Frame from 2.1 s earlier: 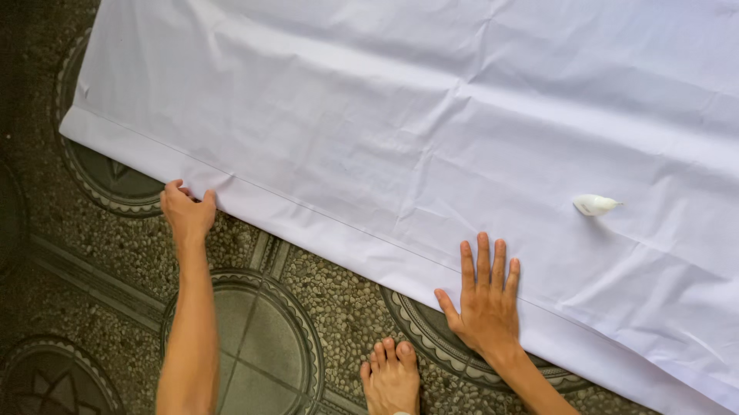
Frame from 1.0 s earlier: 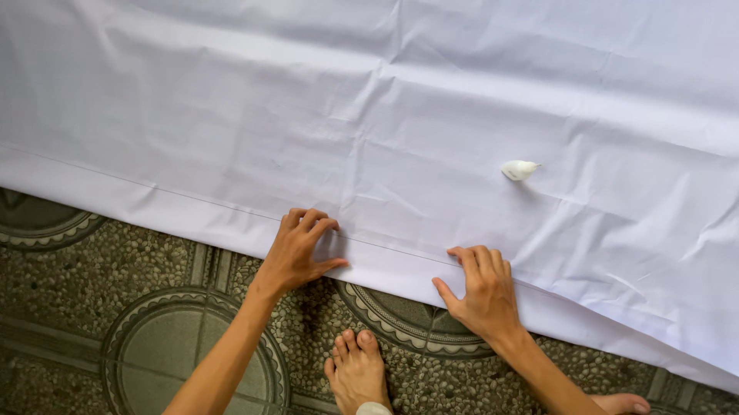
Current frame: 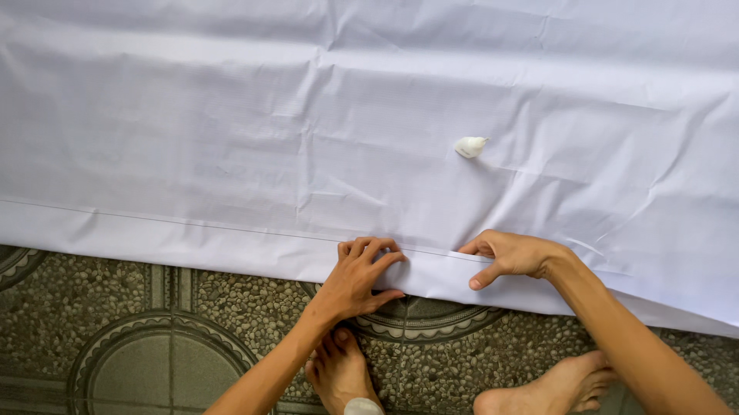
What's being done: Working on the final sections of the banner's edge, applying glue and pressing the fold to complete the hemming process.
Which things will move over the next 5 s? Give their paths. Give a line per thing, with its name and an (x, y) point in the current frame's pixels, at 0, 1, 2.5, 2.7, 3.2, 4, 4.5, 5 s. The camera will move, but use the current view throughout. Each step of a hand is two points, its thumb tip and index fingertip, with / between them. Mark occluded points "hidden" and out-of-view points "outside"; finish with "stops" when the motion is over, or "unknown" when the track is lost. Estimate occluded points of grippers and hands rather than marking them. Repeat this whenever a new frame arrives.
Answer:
large white banner: (369, 138) (368, 134) (431, 128) (431, 121) (445, 121) (477, 131) (532, 146) (530, 158)
small white glue bottle: (470, 146) (470, 146) (470, 146) (470, 146) (470, 146) (525, 132) (728, 167) (710, 165)
left hand: (400, 294)/(403, 260) (400, 282)/(415, 246) (494, 279)/(498, 239) (495, 277)/(498, 237) (495, 279)/(499, 241) (494, 272)/(500, 235) stops
right hand: (465, 293)/(444, 275) (445, 260)/(459, 250) (518, 228)/(529, 225) (493, 234)/(498, 235) (498, 253)/(500, 249) (512, 129)/(531, 115) (714, 162)/outside (688, 178)/outside

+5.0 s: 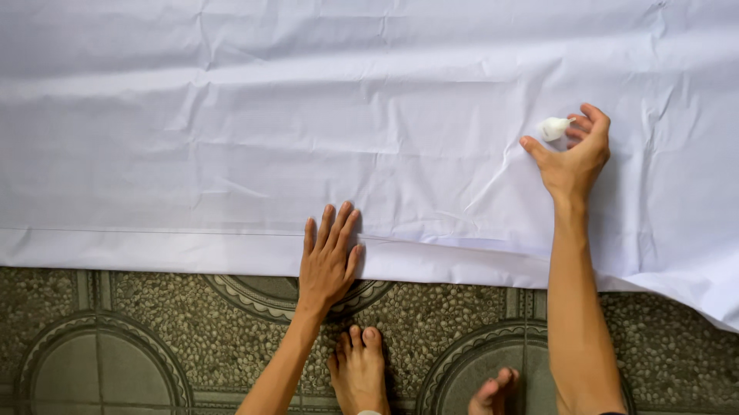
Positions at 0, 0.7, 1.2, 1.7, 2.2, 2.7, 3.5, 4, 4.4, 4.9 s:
large white banner: (369, 138) (388, 136) (408, 147) (421, 151) (423, 153) (420, 145) (517, 119) (535, 118) (574, 119) (562, 120)
left hand: (361, 245)/(358, 210) (430, 235)/(412, 233) (443, 261)/(451, 228) (450, 264)/(452, 227) (450, 265)/(454, 229) (454, 263)/(464, 229) (569, 271)/(592, 236) (573, 275)/(596, 244) (579, 273)/(598, 240) (579, 269)/(599, 237)
right hand: (524, 140)/(585, 110) (469, 244)/(485, 238) (512, 240)/(532, 233) (555, 251)/(572, 242) (560, 263)/(581, 229) (569, 279)/(594, 248) (678, 285)/(677, 261) outside outside outside

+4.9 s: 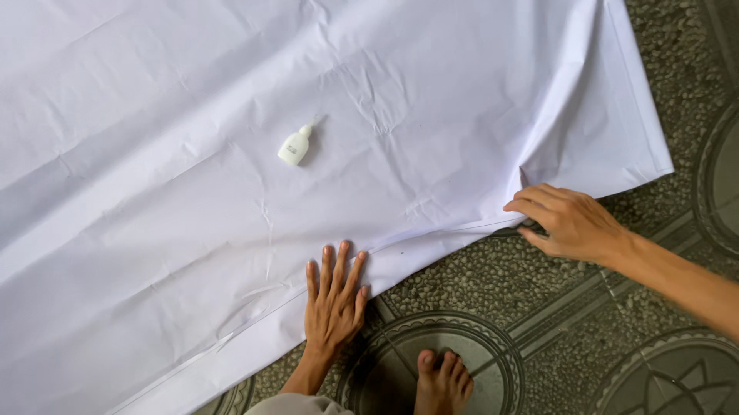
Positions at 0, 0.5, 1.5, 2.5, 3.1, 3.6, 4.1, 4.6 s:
large white banner: (271, 167) (269, 162) (226, 129) (268, 152) (271, 150) (266, 152) (274, 148) (294, 140)
left hand: (365, 287)/(362, 252) (365, 287)/(362, 251) (362, 289)/(359, 252) (373, 291)/(367, 255) (371, 290)/(368, 254) (374, 291)/(371, 255) (383, 279)/(382, 244) (409, 262)/(399, 227)
right hand: (524, 228)/(508, 210) (544, 212)/(518, 213) (559, 195)/(545, 193) (541, 189)/(534, 180) (518, 161)/(538, 166) (505, 149)/(529, 143) (432, 244)/(422, 221) (435, 245)/(424, 208)

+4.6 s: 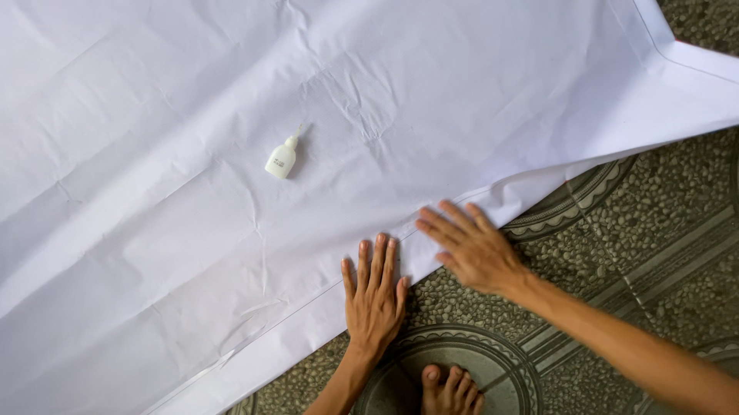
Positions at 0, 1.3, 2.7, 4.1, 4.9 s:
large white banner: (277, 156) (274, 152) (275, 153) (196, 248) (167, 255)
left hand: (405, 278)/(392, 241) (425, 289)/(424, 251) (422, 285)/(419, 247) (275, 362)/(259, 331) (264, 370)/(248, 340)
right hand: (433, 258)/(418, 220) (570, 159)/(560, 122) (433, 259)/(415, 235) (384, 278)/(384, 233) (329, 306)/(311, 274)

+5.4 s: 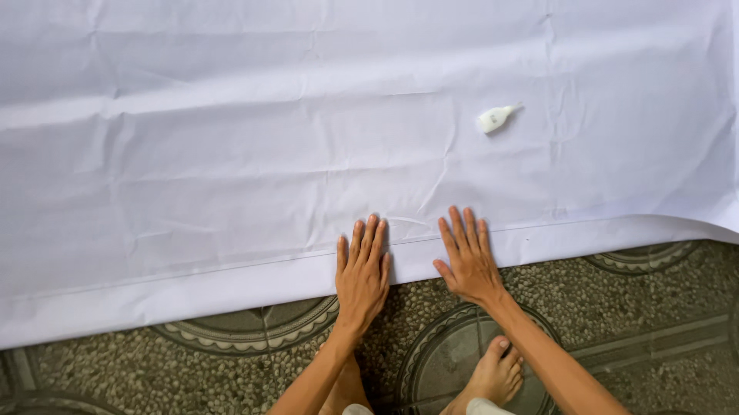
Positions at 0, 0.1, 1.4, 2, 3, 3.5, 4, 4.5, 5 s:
large white banner: (352, 138) (337, 145) (359, 130) (352, 129) (317, 154) (294, 163) (291, 167) (295, 169) (301, 174)
small white glue bottle: (494, 119) (494, 119) (494, 119) (494, 119) (372, 207) (332, 244) (314, 250) (327, 251) (349, 248)
left hand: (387, 254)/(385, 221) (384, 253)/(379, 220) (392, 253)/(387, 221) (376, 258)/(366, 244) (304, 265)/(308, 261) (301, 263)/(293, 260) (271, 262)/(278, 259) (276, 260)/(279, 257) (277, 260)/(280, 257)
right hand: (434, 260)/(438, 221) (401, 269)/(399, 229) (405, 262)/(403, 224) (420, 212)/(431, 183) (364, 219)/(367, 200) (335, 247)/(326, 238) (315, 253)/(308, 247) (331, 255)/(327, 249) (353, 253)/(349, 247)

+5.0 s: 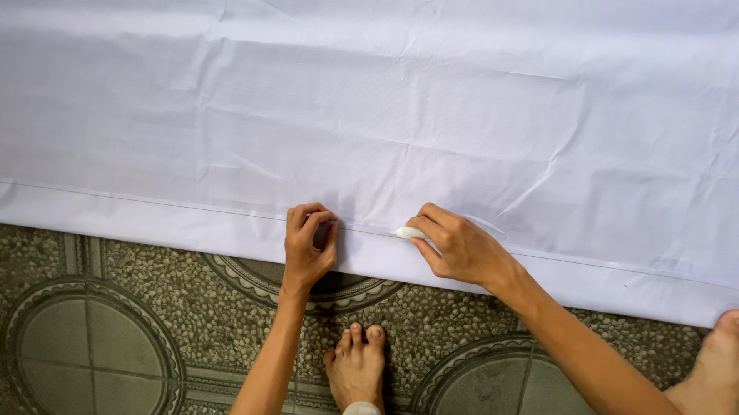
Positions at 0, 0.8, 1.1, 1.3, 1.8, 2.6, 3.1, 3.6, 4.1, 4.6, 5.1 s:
large white banner: (381, 138) (393, 141) (395, 146) (402, 148) (413, 153) (419, 156) (416, 155) (413, 155) (406, 154) (407, 154) (422, 157)
small white glue bottle: (411, 233) (462, 241) (481, 244) (490, 245) (515, 247) (550, 251) (602, 171) (604, 140) stops
left hand: (333, 224)/(336, 221) (334, 224)/(339, 221) (334, 224)/(339, 221) (335, 223)/(340, 221) (335, 222)/(339, 221) (336, 225)/(339, 221) (336, 226)/(339, 222) (340, 226)/(343, 227) (373, 269)/(378, 249) (378, 271)/(386, 241) (399, 281)/(415, 250)
right hand: (414, 239)/(411, 231) (463, 247)/(461, 238) (484, 248)/(481, 240) (494, 251)/(492, 243) (518, 253)/(519, 246) (551, 256)/(547, 247) (590, 178)/(603, 154) (585, 142)/(603, 132) (393, 308)/(387, 277) (399, 302)/(391, 251) (438, 301)/(431, 252)

